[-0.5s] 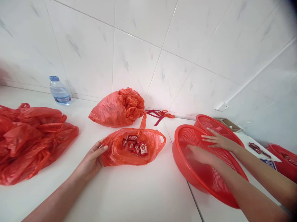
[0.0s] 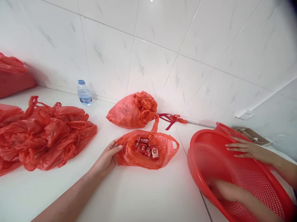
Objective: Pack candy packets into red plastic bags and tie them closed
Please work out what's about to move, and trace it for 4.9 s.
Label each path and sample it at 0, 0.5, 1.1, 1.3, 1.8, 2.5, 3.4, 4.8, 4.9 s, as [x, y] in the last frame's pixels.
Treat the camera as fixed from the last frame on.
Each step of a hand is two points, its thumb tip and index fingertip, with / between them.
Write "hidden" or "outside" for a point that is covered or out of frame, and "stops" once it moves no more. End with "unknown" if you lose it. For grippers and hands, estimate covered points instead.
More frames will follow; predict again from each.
red plastic bag: [146, 149] [146, 149] [142, 149] [145, 149] [160, 149] [153, 149] [150, 152] [150, 167] [152, 168]
handful of red and white candy packets: [147, 148] [147, 148] [147, 148] [147, 149] [148, 149] [154, 157] hidden hidden hidden
left hand: [123, 146]/[124, 137] [123, 146]/[124, 137] [122, 146]/[122, 136] [123, 149]/[123, 136] [125, 125]/[127, 113] [101, 144]/[103, 115] [136, 138]/[138, 139] [146, 153]/[143, 137] [151, 163]/[150, 143]
right hand: [246, 142]/[230, 152] [218, 157]/[213, 152] [169, 146]/[168, 138] [175, 143]/[176, 129] [207, 142]/[215, 125] [187, 160]/[196, 143] [169, 140]/[164, 137] [152, 143]/[154, 152] [152, 143]/[152, 150]

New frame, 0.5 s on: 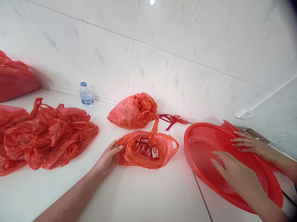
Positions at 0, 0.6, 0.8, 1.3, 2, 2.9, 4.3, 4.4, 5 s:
red plastic bag: [146, 149] [143, 149] [145, 149] [159, 148] [153, 149] [150, 152] [150, 166] [152, 168] [148, 171]
handful of red and white candy packets: [147, 148] [147, 148] [147, 149] [148, 149] [154, 157] hidden hidden hidden hidden
left hand: [124, 146]/[125, 138] [122, 146]/[123, 136] [123, 148]/[123, 137] [126, 125]/[127, 113] [103, 143]/[104, 115] [136, 139]/[138, 139] [146, 153]/[143, 137] [151, 163]/[150, 143] [141, 150]/[143, 152]
right hand: [216, 157]/[212, 151] [168, 146]/[168, 138] [174, 143]/[175, 129] [204, 141]/[212, 125] [186, 160]/[195, 142] [169, 140]/[164, 138] [152, 144]/[154, 152] [152, 143]/[152, 150] [155, 155]/[149, 147]

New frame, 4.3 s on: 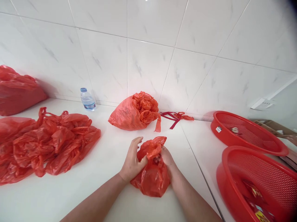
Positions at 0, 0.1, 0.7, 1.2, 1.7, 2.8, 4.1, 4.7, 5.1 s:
red plastic bag: [152, 170] [154, 171] [151, 174] [152, 172] [156, 171] [156, 157] [156, 156] [157, 157] [154, 162]
left hand: [148, 156]/[144, 139] [152, 166]/[150, 145] [143, 152]/[146, 155] [146, 152]/[142, 155] [148, 160]/[149, 161] [136, 146]/[133, 153] [134, 144]/[132, 153] [142, 152]/[138, 135] [147, 162]/[151, 143]
right hand: [154, 145]/[156, 153] [153, 144]/[154, 151] [157, 157]/[151, 149] [157, 153]/[155, 144] [163, 151]/[158, 146] [180, 143]/[180, 140] [179, 141]/[178, 141] [177, 140]/[172, 149] [152, 155]/[150, 152]

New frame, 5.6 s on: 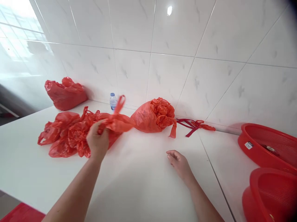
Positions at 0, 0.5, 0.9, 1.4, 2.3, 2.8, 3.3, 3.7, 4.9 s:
red plastic bag: [116, 123] [103, 126] stops
red plastic bag: hidden hidden hidden hidden [163, 114] [174, 135] [171, 144] [163, 148] [167, 147]
left hand: [106, 128]/[105, 120] [110, 135]/[103, 125] [140, 144]/[139, 134] [156, 147]/[157, 135] [156, 131]/[156, 120] [154, 128]/[154, 118] [160, 146]/[161, 143] [160, 147]/[156, 139] unknown
right hand: [169, 155]/[167, 155] [168, 156]/[166, 155] [169, 156]/[166, 154] [167, 139]/[170, 132] [163, 115]/[162, 114] [184, 129]/[176, 127] [179, 149]/[179, 142] [167, 162]/[167, 159] [184, 152]/[183, 151]

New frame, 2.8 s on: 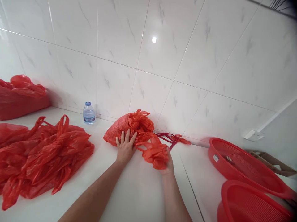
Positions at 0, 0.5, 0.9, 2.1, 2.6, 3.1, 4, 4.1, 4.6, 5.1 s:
red plastic bag: [155, 152] [153, 164] [144, 169] [148, 167] [151, 164] [160, 176] [141, 183] [139, 188] [141, 193] [141, 195]
left hand: [136, 144]/[136, 133] [140, 168]/[142, 163] [140, 170]/[136, 158] unknown
right hand: [166, 146]/[158, 144] [160, 169]/[160, 160] [148, 189]/[148, 184] [165, 172]/[165, 171] [176, 174]/[180, 175] [158, 181]/[157, 175] unknown

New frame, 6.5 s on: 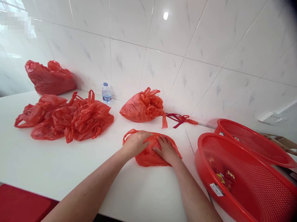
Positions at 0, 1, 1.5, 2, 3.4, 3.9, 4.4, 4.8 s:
red plastic bag: [151, 149] [153, 148] [154, 150] stops
handful of red and yellow candy packets: [225, 178] [223, 173] [221, 173] [220, 172] [153, 151] stops
left hand: [148, 143]/[153, 136] [138, 130]/[137, 124] [138, 132]/[138, 129] [136, 132]/[139, 128] [137, 134]/[139, 128] stops
right hand: [153, 148]/[158, 137] [228, 173]/[228, 165] unknown

